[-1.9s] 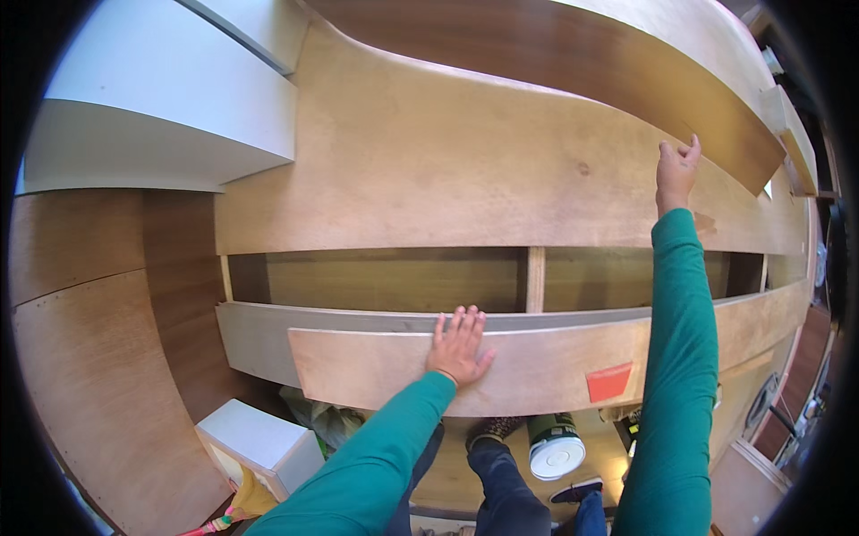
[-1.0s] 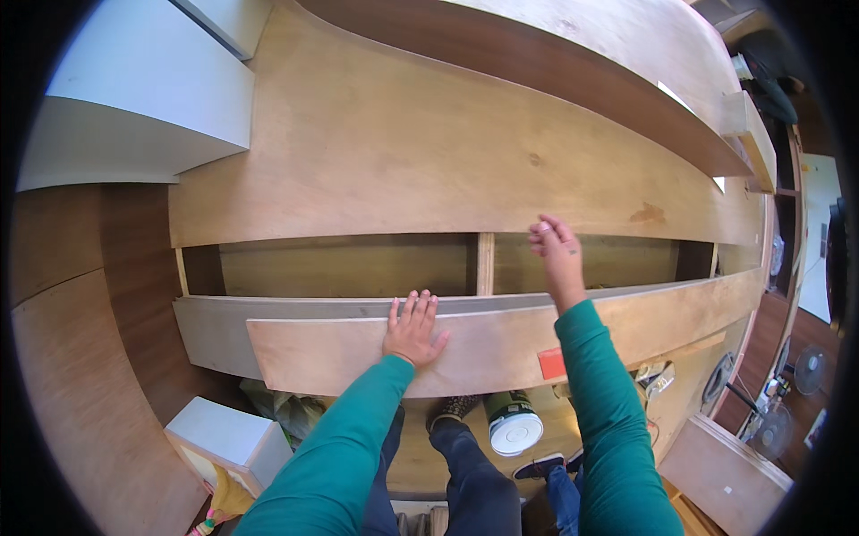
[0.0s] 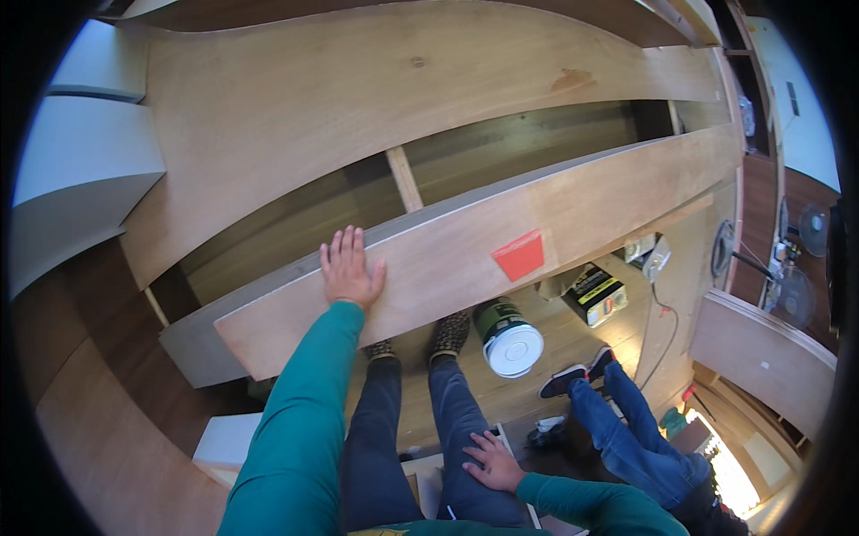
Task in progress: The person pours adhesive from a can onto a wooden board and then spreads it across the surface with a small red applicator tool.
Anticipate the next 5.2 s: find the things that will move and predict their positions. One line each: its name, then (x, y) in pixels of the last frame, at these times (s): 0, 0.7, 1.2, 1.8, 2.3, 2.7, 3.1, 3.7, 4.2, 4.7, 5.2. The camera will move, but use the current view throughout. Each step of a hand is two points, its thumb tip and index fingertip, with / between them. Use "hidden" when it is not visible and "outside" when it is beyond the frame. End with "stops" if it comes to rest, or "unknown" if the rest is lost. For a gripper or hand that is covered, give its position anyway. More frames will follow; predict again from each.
black and yellow adhesive can: (595, 295) (595, 295) (595, 295) (595, 287) (609, 349) (528, 426) (496, 424) (588, 415) (583, 414) (585, 401) (582, 375)
red plastic spreader: (519, 256) (519, 256) (519, 256) (519, 256) (519, 256) (519, 256) (519, 256) (519, 256) (492, 271) (459, 289) (413, 392)
left hand: (379, 263)/(356, 229) (369, 251)/(349, 221) (361, 247)/(343, 218) (360, 247)/(341, 217) (420, 292)/(402, 258) (475, 348)/(480, 328) (440, 364)/(454, 346) (508, 285)/(494, 260) (509, 249)/(534, 240) (441, 286)/(428, 275) (407, 401)/(410, 397)
right hand: (466, 468)/(466, 449) (466, 463)/(467, 449) (471, 452)/(474, 439) (583, 288)/(590, 291) (616, 375)/(643, 357) (570, 450)/(604, 389) (506, 492)/(590, 391) (566, 437)/(619, 399) (560, 442)/(597, 412) (563, 425)/(619, 383) (583, 368)/(629, 306)

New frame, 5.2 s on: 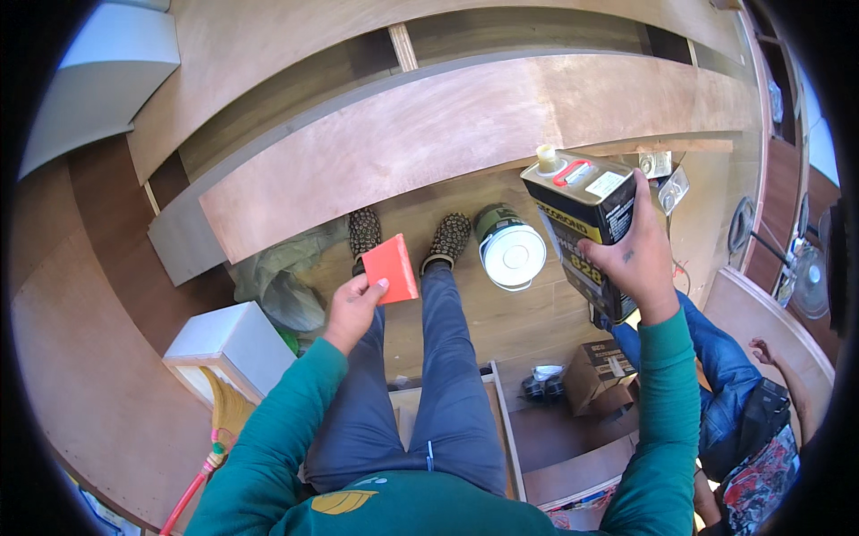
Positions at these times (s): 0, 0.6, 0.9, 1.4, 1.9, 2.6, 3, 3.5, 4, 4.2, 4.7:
black and yellow adhesive can: (588, 228) (581, 212) (588, 212) (609, 222) (522, 206) (525, 201) (543, 198) (592, 227) (622, 232) (605, 234) (600, 224)
red plastic spreader: (391, 269) (396, 286) (389, 286) (386, 278) (383, 287) (376, 298) (378, 297) (394, 298) (416, 297) stops
left hand: (384, 283)/(389, 281) (391, 297)/(397, 293) (384, 299)/(391, 295) (380, 288)/(387, 287) (379, 298)/(385, 295) (374, 308)/(379, 307) (375, 306)/(380, 304) (389, 308)/(391, 305) (408, 308)/(410, 308) stops
right hand: (590, 242)/(641, 168) (588, 210)/(626, 125) (597, 208)/(635, 127) (613, 217)/(654, 136) (541, 218)/(568, 115) (538, 252)/(588, 190) (544, 251)/(601, 201) (586, 271)/(639, 243) (609, 253)/(643, 253) (598, 246)/(625, 255) (587, 233)/(610, 249)

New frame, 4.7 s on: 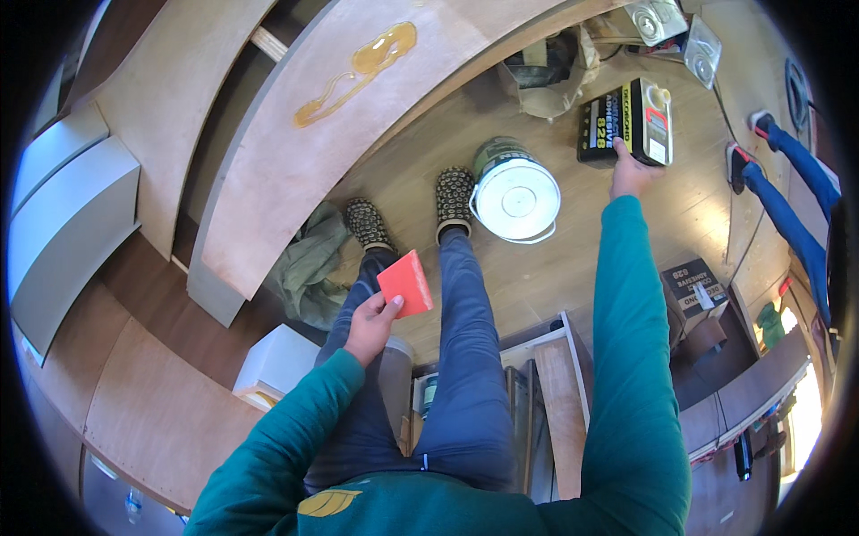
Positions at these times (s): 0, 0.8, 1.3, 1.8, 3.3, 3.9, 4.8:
black and yellow adhesive can: (625, 123) (599, 150) stops
red plastic spreader: (405, 285) (413, 207) (453, 148) (388, 189) (508, 99) (449, 22) outside
left hand: (399, 298)/(406, 294) (408, 230)/(422, 231) (365, 181)/(346, 147) (237, 275)/(234, 281) (281, 134)/(251, 128) (280, 136)/(250, 131) unknown
right hand: (615, 139)/(654, 153) (463, 256)/(467, 232) (464, 176)/(461, 166) (398, 211)/(406, 199) (511, 122)/(509, 90) (490, 44)/(437, 41) outside

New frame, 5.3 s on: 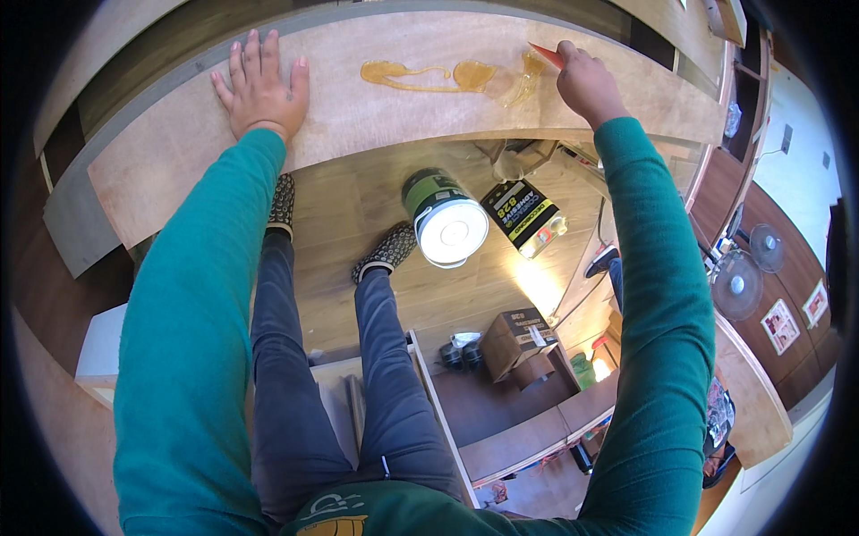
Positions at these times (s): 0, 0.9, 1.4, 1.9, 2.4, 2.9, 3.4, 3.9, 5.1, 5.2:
red plastic spreader: (548, 56) (520, 155) (530, 62) (511, 90) (505, 121) (531, 92) (577, 97) (586, 97) (526, 22) (518, 19)
right hand: (568, 66)/(561, 53) (536, 168)/(528, 153) (548, 78)/(538, 61) (529, 106)/(517, 89) (514, 140)/(508, 119) (530, 107)/(532, 102) (584, 82)/(580, 85) (594, 87)/(589, 91) (534, 12)/(528, 13) (526, 2)/(518, 3)

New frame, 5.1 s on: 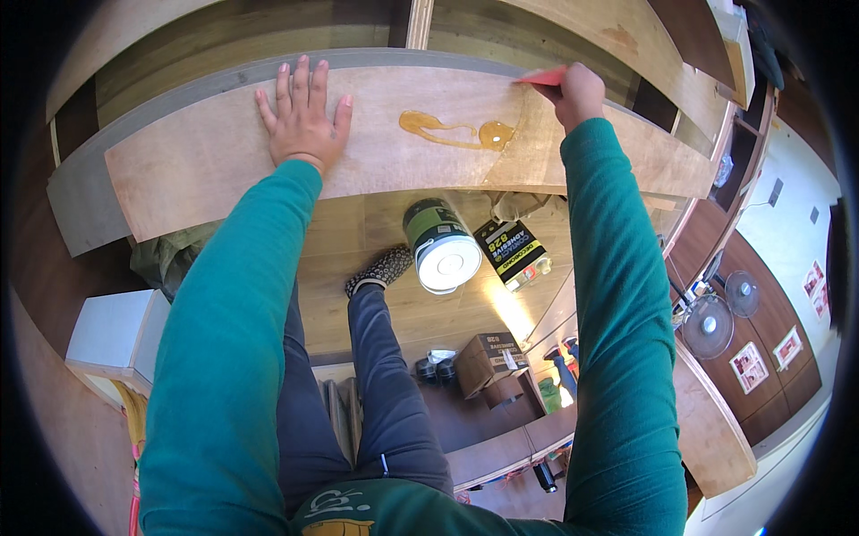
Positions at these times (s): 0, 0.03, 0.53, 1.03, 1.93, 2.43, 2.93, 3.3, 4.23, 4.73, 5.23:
red plastic spreader: (542, 78) (535, 75) (536, 133) (553, 156) (503, 83) (501, 139) (463, 182) (501, 140) (481, 186) (487, 110) (463, 76)
right hand: (551, 70)/(546, 69) (547, 59)/(539, 59) (524, 154)/(537, 129) (560, 146)/(554, 148) (517, 66)/(510, 67) (506, 159)/(507, 131) (450, 209)/(455, 174) (509, 167)/(505, 137) (483, 204)/(480, 183) (490, 129)/(492, 117) (461, 81)/(456, 79)

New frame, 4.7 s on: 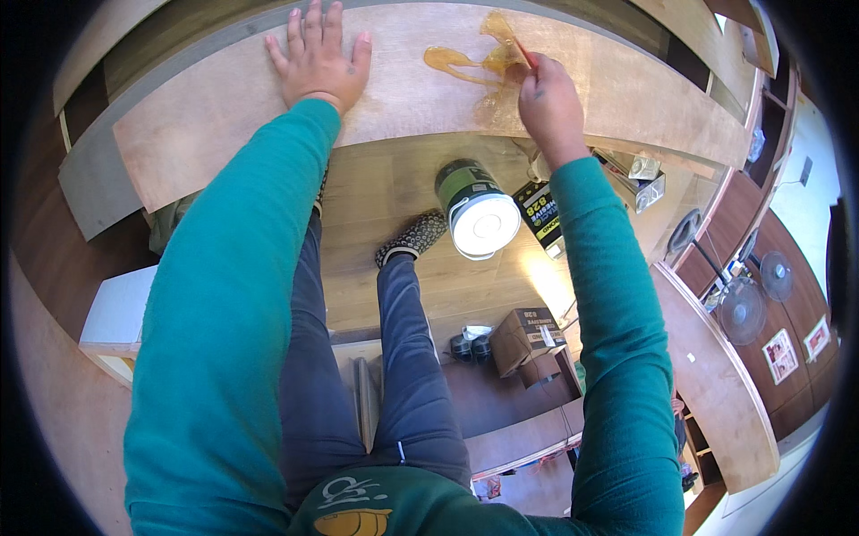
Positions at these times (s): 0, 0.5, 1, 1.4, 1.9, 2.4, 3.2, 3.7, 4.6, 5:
red plastic spreader: (523, 54) (496, 18) (497, 57) (513, 37) (460, 171) (466, 72) (485, 63) (417, 1) (449, 33) (445, 169)
right hand: (529, 73)/(529, 62) (494, 21)/(488, 23) (512, 74)/(510, 61) (532, 55)/(521, 40) (484, 186)/(474, 169) (485, 97)/(483, 73) (493, 46)/(486, 43) outside (476, 47)/(455, 33) (475, 179)/(454, 159)

